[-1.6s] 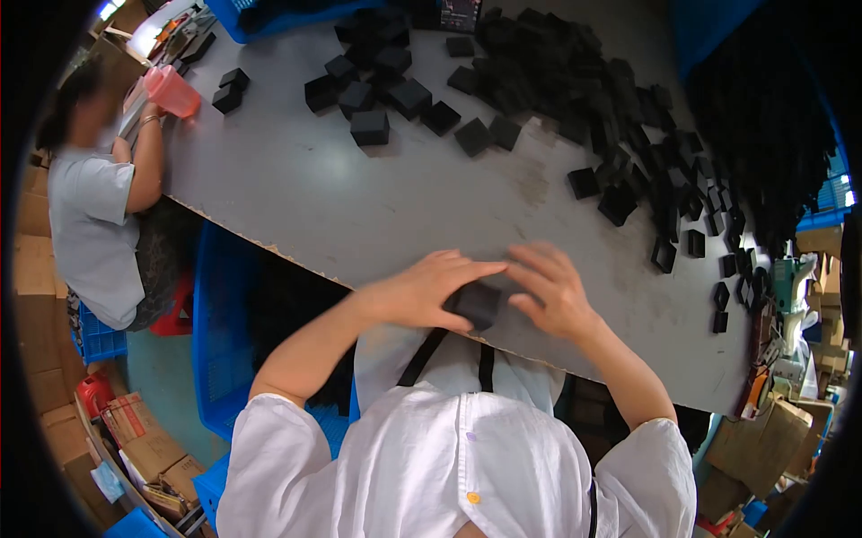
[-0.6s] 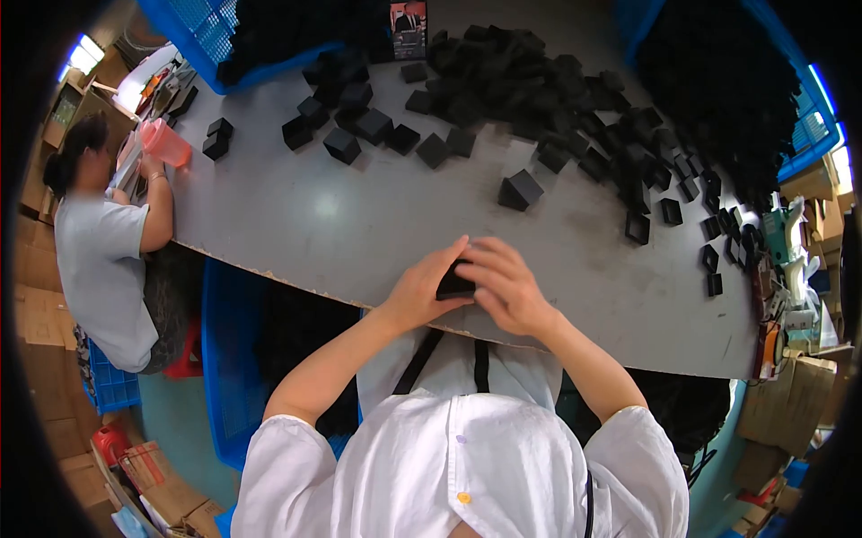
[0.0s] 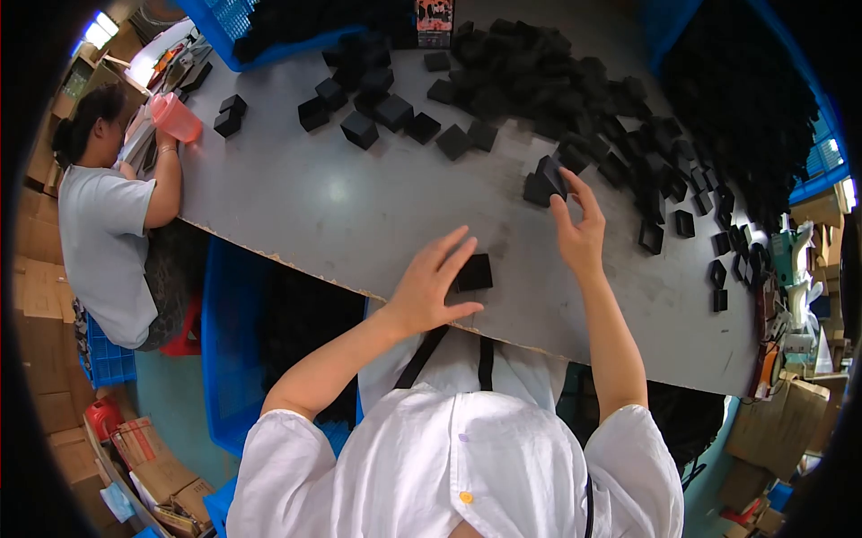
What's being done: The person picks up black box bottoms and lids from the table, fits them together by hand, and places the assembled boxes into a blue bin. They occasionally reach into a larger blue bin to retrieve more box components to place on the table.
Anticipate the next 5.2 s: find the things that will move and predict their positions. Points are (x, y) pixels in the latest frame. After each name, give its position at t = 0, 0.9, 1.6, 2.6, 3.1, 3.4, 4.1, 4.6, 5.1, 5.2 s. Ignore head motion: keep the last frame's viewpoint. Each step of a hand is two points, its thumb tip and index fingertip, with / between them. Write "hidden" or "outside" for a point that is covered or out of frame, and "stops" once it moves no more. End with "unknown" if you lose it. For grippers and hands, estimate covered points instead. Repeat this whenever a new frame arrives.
black box lid: (552, 176) (478, 266) hidden hidden hidden hidden hidden hidden hidden hidden
black box lid: (537, 191) (537, 191) (532, 201) (577, 218) stops
black box bottom: (358, 129) (358, 129) (395, 140) (524, 294) (519, 281) (507, 266) (461, 248) (385, 278) hidden hidden
black box lid: hidden hidden hidden hidden (596, 223) (560, 228) (483, 253) hidden hidden hidden
black box bottom: (393, 112) (393, 112) (393, 112) (393, 112) (393, 112) (393, 112) (393, 112) (393, 112) (402, 154) (385, 179)
black foam insert: (454, 141) (454, 141) (454, 141) (454, 141) (454, 141) (454, 141) (454, 141) (454, 141) (470, 187) (471, 197)
black foam insert: (481, 134) (481, 134) (481, 134) (481, 134) (481, 134) (481, 134) (481, 134) (481, 134) (494, 159) (496, 166)
left hand: (479, 300)/(485, 247) (479, 289)/(479, 235) (403, 163)/(387, 122) (489, 289)/(521, 259) (480, 281)/(505, 266) (477, 277)/(491, 252) (482, 277)/(481, 210) (404, 264)/(436, 195) (402, 179)/(415, 141) (394, 198)/(402, 156)
right hand: (555, 196)/(564, 171) (493, 291)/(477, 267) (558, 199)/(562, 185) (622, 205)/(640, 194) (570, 239)/(594, 209) (528, 273)/(535, 242) (492, 278)/(472, 251) (482, 226)/(478, 190) (463, 195)/(465, 171) (468, 202)/(467, 180)

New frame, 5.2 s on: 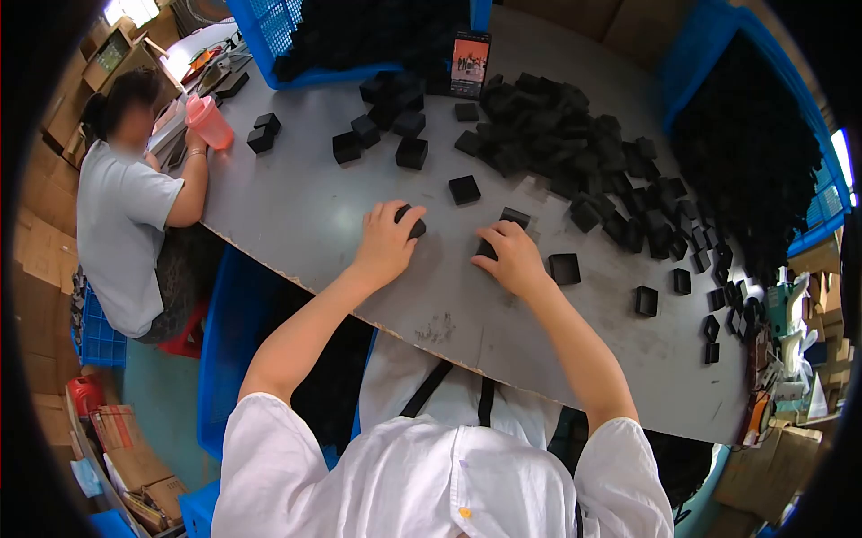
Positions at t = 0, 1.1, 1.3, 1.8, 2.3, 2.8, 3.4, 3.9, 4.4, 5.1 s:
black box lid: (564, 269) (563, 270) (557, 290) (505, 302) (503, 331) hidden hidden hidden hidden hidden
black box bottom: (411, 222) (486, 306) (482, 306) (477, 305) (470, 308) hidden hidden hidden hidden hidden
black foam insert: (463, 190) (463, 190) (463, 190) (463, 190) (463, 190) (463, 190) (494, 297) (503, 317) hidden hidden
black box bottom: (411, 153) (411, 153) (411, 153) (411, 153) (411, 153) (411, 153) (472, 275) (487, 314) (501, 323) (491, 321)
black box lid: (646, 301) (646, 301) (646, 301) (646, 301) (646, 301) (646, 301) (646, 301) (646, 301) (641, 301) (561, 306)
left hand: (417, 241)/(429, 202) (485, 326)/(505, 296) (484, 328)/(503, 304) (488, 327)/(488, 266) (491, 324)/(493, 268) (397, 245)/(409, 188) (462, 302)/(464, 270) (495, 335)/(510, 287) (502, 341)/(523, 308) (487, 341)/(510, 332)
right hand: (484, 252)/(486, 231) (555, 276)/(560, 267) (571, 278)/(571, 275) (515, 318)/(510, 289) (502, 324)/(486, 305) (463, 221)/(473, 194) (502, 311)/(499, 290) (511, 336)/(503, 320) (633, 298)/(645, 289) (562, 315)/(573, 288)

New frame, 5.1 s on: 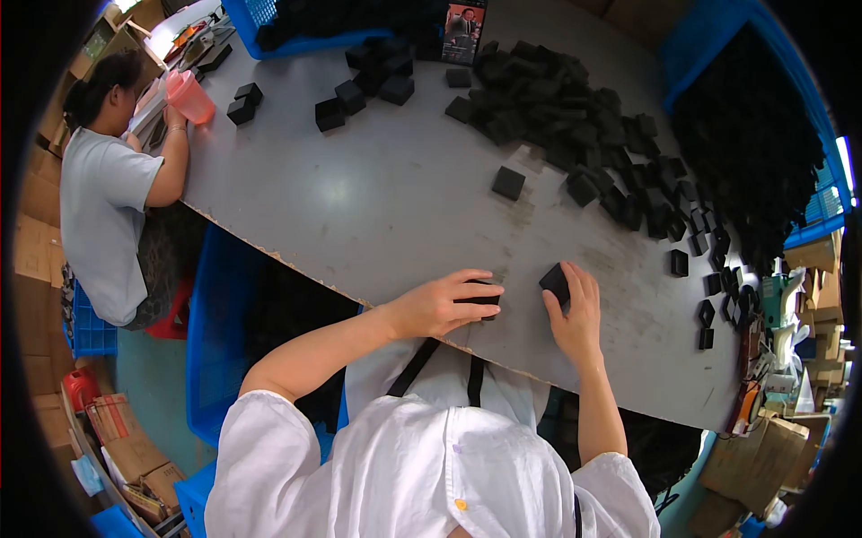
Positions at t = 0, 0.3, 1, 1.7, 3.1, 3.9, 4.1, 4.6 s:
black box bottom: (482, 299) (479, 299) (460, 299) hidden hidden hidden hidden hidden
black box lid: (555, 282) (551, 284) (484, 300) hidden hidden hidden hidden hidden
black box bottom: (330, 114) (330, 114) (330, 114) (340, 101) (490, 286) (471, 280) (471, 279) (481, 284)
black box lid: hidden hidden hidden hidden (581, 266) (495, 280) (498, 276) (488, 281)
left hand: (477, 319)/(502, 311) (475, 329)/(500, 287) (478, 319)/(483, 259) (369, 129)/(367, 84) (487, 306)/(514, 261) (485, 297)/(494, 232) (489, 297)/(495, 231) (469, 297)/(491, 243)
right hand: (557, 292)/(569, 264) (552, 305)/(559, 273) (489, 323)/(475, 301) (501, 196)/(510, 164) (603, 253)/(608, 246) (512, 304)/(495, 284) (512, 301)/(496, 279) (523, 277)/(517, 253)

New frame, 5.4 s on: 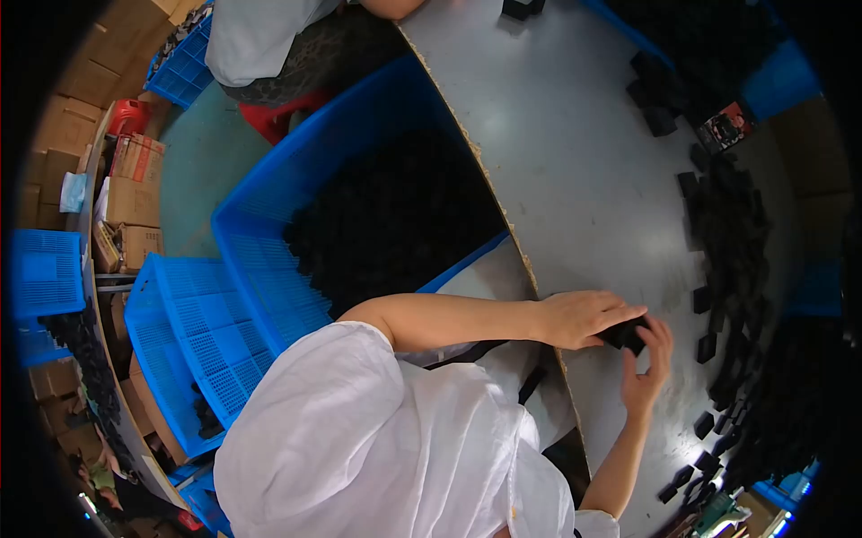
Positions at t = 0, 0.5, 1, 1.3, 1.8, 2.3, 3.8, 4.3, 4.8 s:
black box bottom: (620, 330) (647, 349) (638, 357) (637, 347) (642, 344) (608, 331) hidden hidden hidden
black box lid: (711, 346) (711, 346) (665, 353) (663, 350) (625, 340) (589, 324) hidden hidden hidden
black box bottom: (668, 122) (668, 122) (668, 122) (668, 122) (668, 122) (668, 122) (624, 340) stops
black box lid: hidden hidden hidden hidden hidden hidden hidden (724, 368) (674, 378)
black foam insert: hidden (722, 322) (722, 322) (722, 322) (722, 322) (722, 322) (663, 353) hidden hidden
left hand: (600, 348)/(644, 311) (597, 351)/(642, 330) (595, 352)/(633, 342) (602, 349)/(649, 310) (604, 349)/(649, 312) (587, 326)/(635, 302) (612, 358)/(661, 342) (612, 354)/(648, 355) (609, 357)/(659, 328)
right hand: (642, 342)/(653, 324) (682, 349)/(703, 337) (676, 357)/(690, 352) (647, 366)/(675, 346) (612, 361)/(625, 341) (646, 358)/(671, 339) (669, 350)/(675, 342) (710, 387)/(718, 387) (671, 386)/(691, 379)

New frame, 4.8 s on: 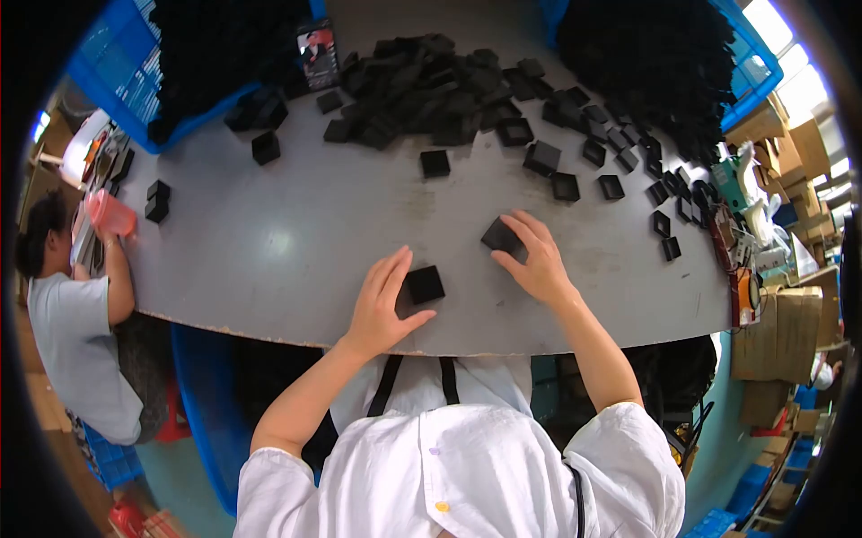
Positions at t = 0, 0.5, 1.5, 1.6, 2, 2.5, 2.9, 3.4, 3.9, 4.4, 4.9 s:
black box bottom: (424, 284) (406, 291) (279, 376) hidden hidden hidden hidden hidden hidden hidden hidden
black box bottom: (265, 148) (265, 148) (259, 150) (262, 148) (410, 286) (427, 292) (421, 290) (425, 301) (423, 301) (419, 297) (411, 286)
black box lid: (502, 237) (426, 280) hidden hidden hidden hidden hidden hidden hidden hidden hidden
black box lid: (541, 157) (541, 157) (541, 157) (541, 157) (541, 157) (534, 162) (473, 246) (460, 264) (455, 266) (455, 266) (445, 263)
black foam insert: (434, 164) (434, 164) (421, 165) (422, 170) (419, 281) hidden hidden hidden hidden hidden hidden
left hand: (429, 310)/(415, 254) (428, 303)/(404, 241) (301, 186)/(273, 144) (296, 168)/(273, 144) (429, 299)/(419, 238) (432, 309)/(447, 265) (435, 313)/(441, 275) (418, 314)/(422, 288) (418, 306)/(415, 299) (434, 315)/(418, 300) (423, 304)/(411, 254)
right hand: (510, 243)/(515, 216) (444, 299)/(416, 280) (439, 187)/(425, 166) (435, 187)/(422, 165) (428, 296)/(411, 273) (542, 173)/(543, 150) (485, 264)/(477, 238) (469, 281)/(463, 255) (463, 284)/(460, 260) (461, 284)/(458, 260) (456, 281)/(446, 252)

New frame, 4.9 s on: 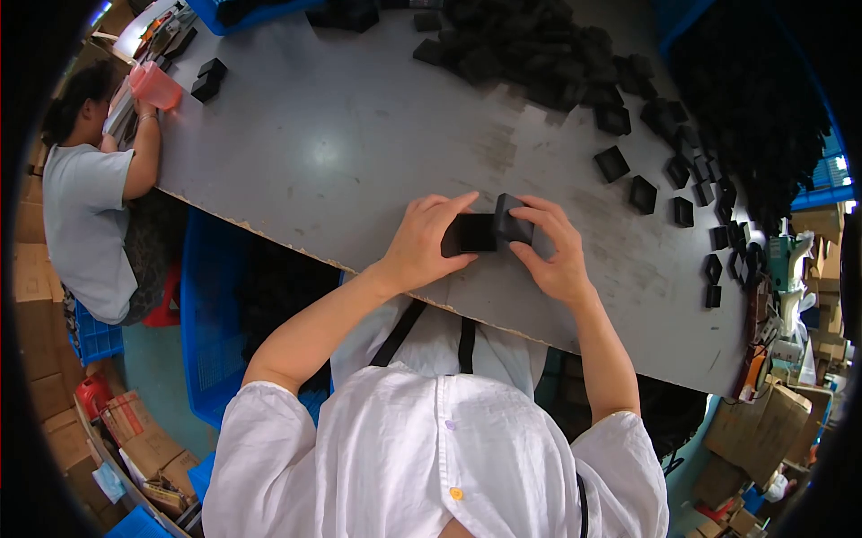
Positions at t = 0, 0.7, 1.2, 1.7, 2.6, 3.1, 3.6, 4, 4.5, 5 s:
black box lid: (512, 222) (482, 237) hidden hidden hidden hidden hidden hidden hidden hidden
black box bottom: hidden hidden hidden hidden (309, 85) (309, 85) (309, 85) (296, 142) (366, 208) (464, 266)
black foam insert: hidden hidden hidden hidden hidden hidden hidden (496, 96) (538, 118) (471, 265)
left hand: (473, 257)/(480, 200) (452, 263)/(472, 208) (311, 6)/outside outside outside outside (289, 67)/(283, 36) (305, 138)/(293, 101) (371, 215)/(368, 181) (482, 278)/(489, 218)
right hand: (516, 245)/(519, 212) (484, 263)/(470, 232) (313, 180)/(303, 152) (323, 176)/(310, 153) (322, 174)/(311, 168) (318, 168)/(312, 153) (473, 65)/(479, 35) (507, 97)/(505, 69) (536, 113)/(547, 88) (470, 282)/(457, 256)

